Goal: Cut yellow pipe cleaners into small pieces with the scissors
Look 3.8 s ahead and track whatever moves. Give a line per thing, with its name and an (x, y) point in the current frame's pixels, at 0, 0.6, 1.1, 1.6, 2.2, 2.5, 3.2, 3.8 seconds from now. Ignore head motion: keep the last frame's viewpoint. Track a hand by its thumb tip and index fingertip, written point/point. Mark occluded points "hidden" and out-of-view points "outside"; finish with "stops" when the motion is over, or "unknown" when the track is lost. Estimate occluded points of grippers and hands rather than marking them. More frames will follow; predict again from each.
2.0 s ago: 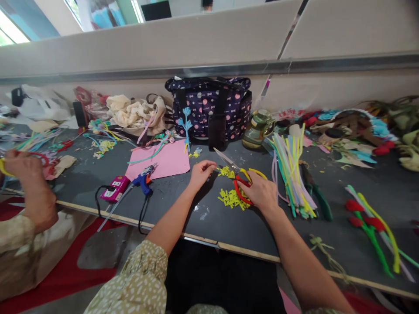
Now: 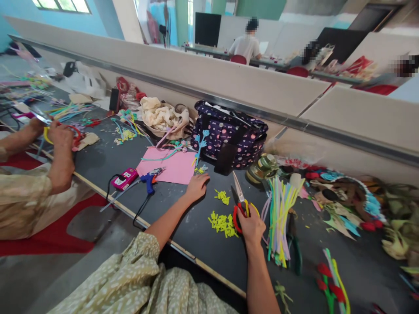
scissors with red and yellow handles: (241, 201) (252, 221) (253, 223) (251, 221) (248, 219) stops
left hand: (203, 186)/(209, 179) (197, 175)/(205, 173) (194, 175)/(199, 172) (194, 170)/(199, 167) (203, 166)/(205, 165) (202, 167)/(204, 167) (205, 173)/(207, 174) (200, 172)/(202, 173)
right hand: (239, 207)/(246, 206) (247, 228)/(250, 226) (247, 229)/(252, 228) (246, 230)/(251, 228) stops

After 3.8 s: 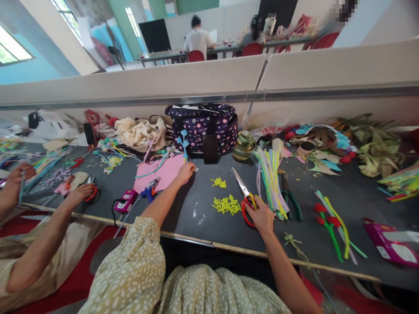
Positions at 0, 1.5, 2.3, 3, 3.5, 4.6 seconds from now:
left hand: (192, 170)/(195, 170) (194, 166)/(195, 166) (193, 166)/(196, 167) (188, 175)/(189, 174) (191, 170)/(196, 170) (216, 199)/(220, 200)

